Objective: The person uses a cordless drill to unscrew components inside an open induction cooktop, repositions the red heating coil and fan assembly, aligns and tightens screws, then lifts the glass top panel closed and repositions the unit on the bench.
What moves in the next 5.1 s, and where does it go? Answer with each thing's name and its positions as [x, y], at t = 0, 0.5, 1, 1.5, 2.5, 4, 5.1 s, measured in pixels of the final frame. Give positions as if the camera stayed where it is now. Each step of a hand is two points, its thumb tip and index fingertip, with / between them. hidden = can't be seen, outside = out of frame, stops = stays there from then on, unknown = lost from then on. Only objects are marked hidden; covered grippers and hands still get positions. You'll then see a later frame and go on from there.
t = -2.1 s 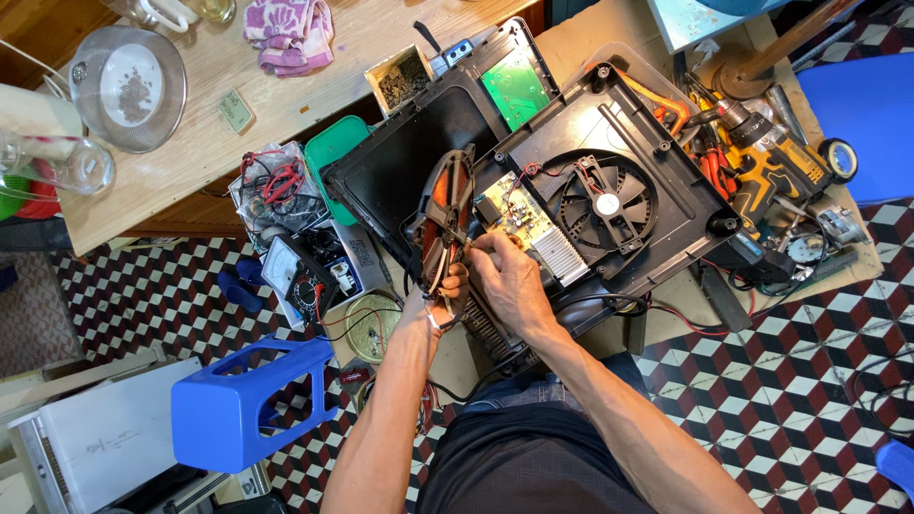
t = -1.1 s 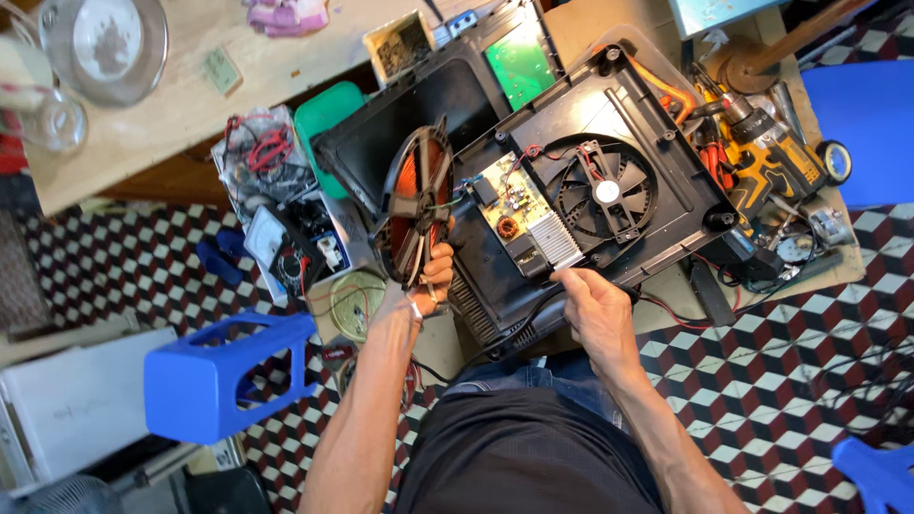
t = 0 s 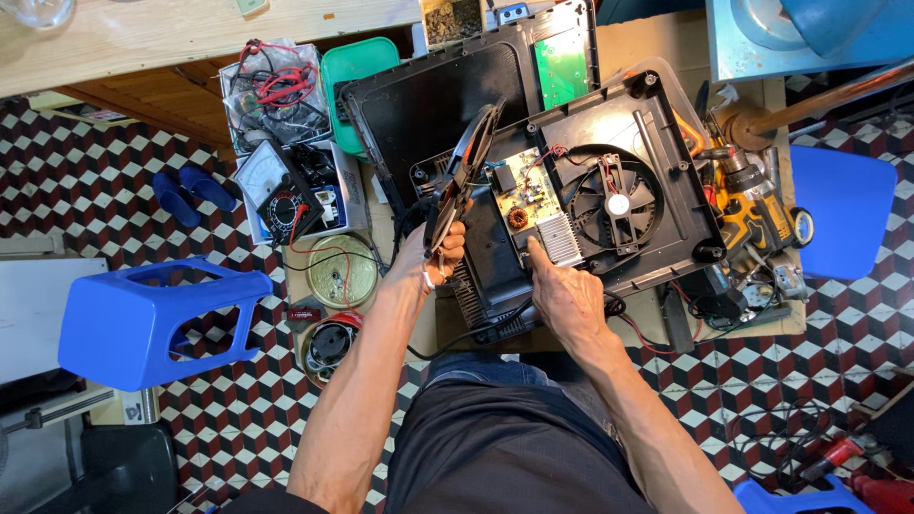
round red copper induction coil: [461, 174] [462, 176] [462, 177] [464, 177] [467, 179] [521, 165] [534, 208]
left hand: [447, 212]/[465, 205] [449, 210]/[468, 206] [448, 212]/[467, 207] [450, 213]/[467, 207] [448, 216]/[465, 212] [444, 175]/[454, 183] [459, 211]/[465, 197]
right hand: [538, 272]/[532, 238] [520, 243]/[525, 213] [517, 247]/[522, 219] [522, 258]/[527, 221] [533, 247]/[536, 219] [595, 143]/[592, 172] [597, 241]/[591, 240]

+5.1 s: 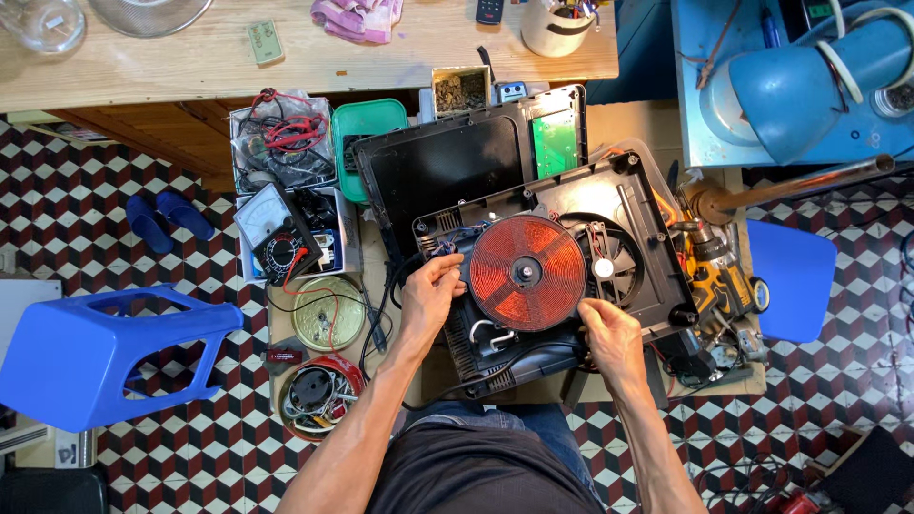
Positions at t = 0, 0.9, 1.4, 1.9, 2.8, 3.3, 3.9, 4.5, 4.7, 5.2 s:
left hand: [456, 270]/[461, 257] [456, 274]/[461, 265] [452, 279]/[459, 274] [456, 284]/[461, 278] [456, 290]/[460, 286] [456, 289]/[461, 284] [460, 284]/[463, 278] [457, 282]/[461, 277] [457, 283]/[460, 279] [454, 289]/[457, 287]
right hand: [583, 307]/[576, 304] [584, 317]/[578, 313] [588, 320]/[585, 320] [592, 318]/[587, 317] [593, 327]/[587, 323] stops

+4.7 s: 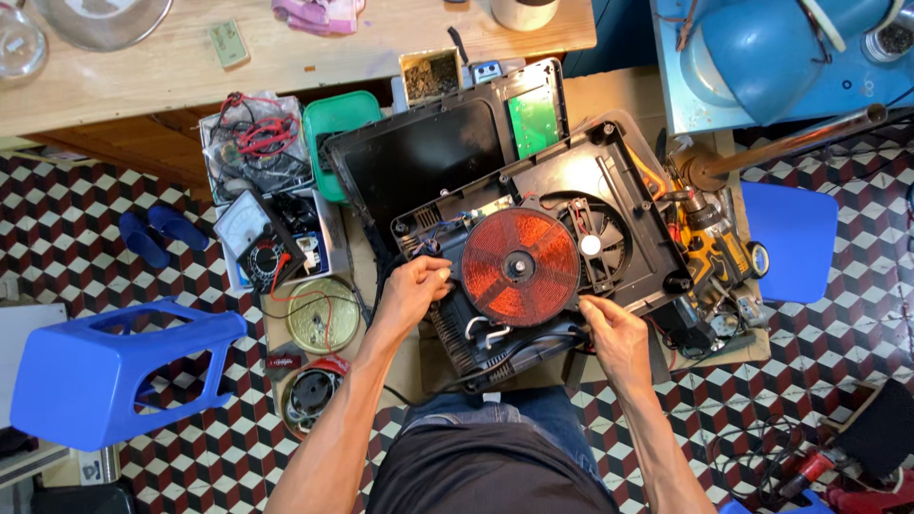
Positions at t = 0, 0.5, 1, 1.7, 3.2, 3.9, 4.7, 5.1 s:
left hand: [444, 272]/[448, 267] [441, 279]/[445, 276] [444, 282]/[448, 273] [443, 289]/[446, 278] [449, 273]/[450, 262] [459, 270]/[455, 257] [471, 267]/[458, 259] [461, 263]/[459, 272]
right hand: [585, 305]/[580, 300] [585, 303]/[580, 299] [579, 314]/[581, 300] [577, 325]/[584, 304] [578, 300]/[577, 291] [581, 296]/[581, 285] [592, 293]/[587, 287] [600, 290]/[592, 292]

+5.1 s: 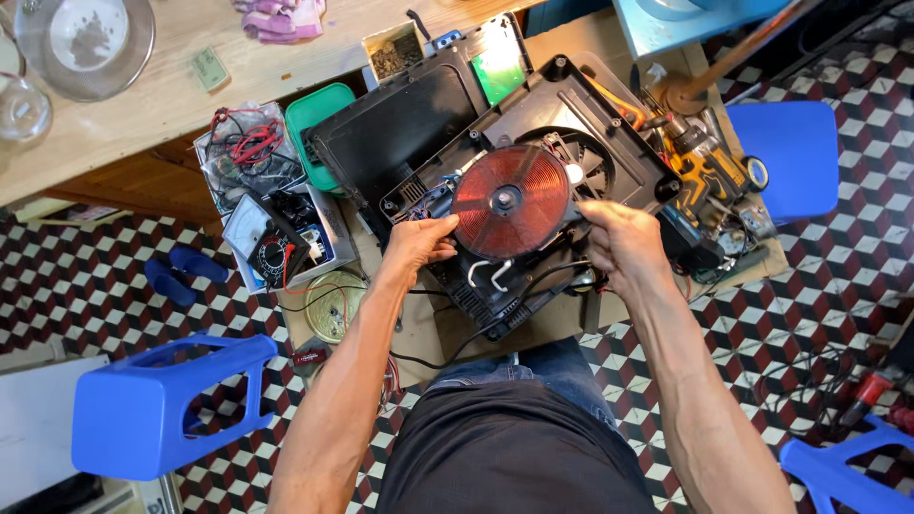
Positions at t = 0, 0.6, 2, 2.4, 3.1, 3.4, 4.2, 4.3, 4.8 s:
round red copper induction coil: [508, 200] [476, 193] [484, 194] [510, 206] stops
left hand: [454, 218]/[456, 230] [447, 214]/[447, 225] [444, 218]/[443, 229] [454, 219]/[456, 227] [441, 225]/[443, 225] stops
right hand: [588, 206]/[581, 210] [515, 164]/[523, 162] [536, 166]/[535, 171] [580, 222]/[569, 214] [576, 227]/[571, 220] [582, 226]/[574, 224] [577, 231]/[570, 231] [577, 234]/[574, 234] [573, 238]/[574, 238]

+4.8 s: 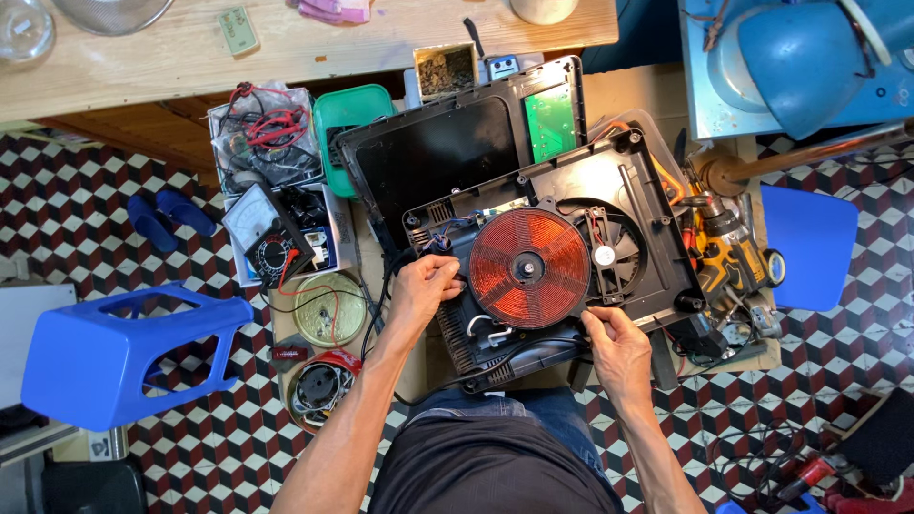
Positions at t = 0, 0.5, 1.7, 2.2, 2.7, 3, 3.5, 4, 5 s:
round red copper induction coil: [528, 267] [532, 265] [528, 273] [525, 248] stops
yellow and black cordless drill: [730, 253] [730, 253] [730, 253] [730, 253] [730, 253] [730, 253] [730, 253] [729, 231] [767, 299]
left hand: [452, 265]/[457, 266] [450, 263]/[459, 261] [450, 274]/[455, 269] [562, 329]/[564, 304] [584, 312]/[576, 305] [549, 261]/[557, 254] [578, 240]/[584, 236] [561, 241]/[564, 226] [544, 220]/[555, 227]
right hand: [586, 317]/[586, 314] [588, 315]/[588, 309] [583, 331]/[593, 318] [659, 315]/[594, 299] [634, 283]/[576, 281] [631, 264]/[580, 254] [760, 263]/[744, 260] [689, 252]/[696, 252] [731, 335]/[728, 306]

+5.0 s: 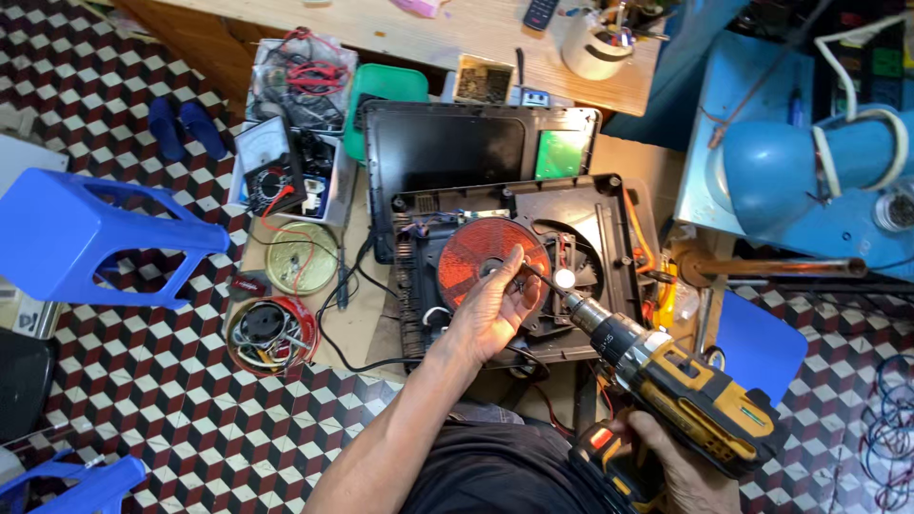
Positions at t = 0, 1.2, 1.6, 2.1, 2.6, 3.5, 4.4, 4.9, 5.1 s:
yellow and black cordless drill: [685, 397] [656, 261] [655, 251] [645, 243] [619, 206] [613, 175] [619, 188] [696, 395] [687, 406]
left hand: [513, 255]/[522, 265] [519, 265]/[515, 262] [544, 306]/[513, 243] [544, 312]/[516, 246] [544, 313]/[516, 247] [540, 313]/[518, 250] [544, 305]/[522, 248] [509, 289]/[520, 276] [508, 297]/[519, 286]
right hand: [638, 413]/[646, 388] [611, 282]/[619, 270] [607, 275]/[618, 257] [595, 267]/[608, 259] [580, 237]/[593, 195] [566, 208]/[581, 203] [583, 225]/[589, 178] [649, 418]/[649, 404] [638, 428]/[629, 419]

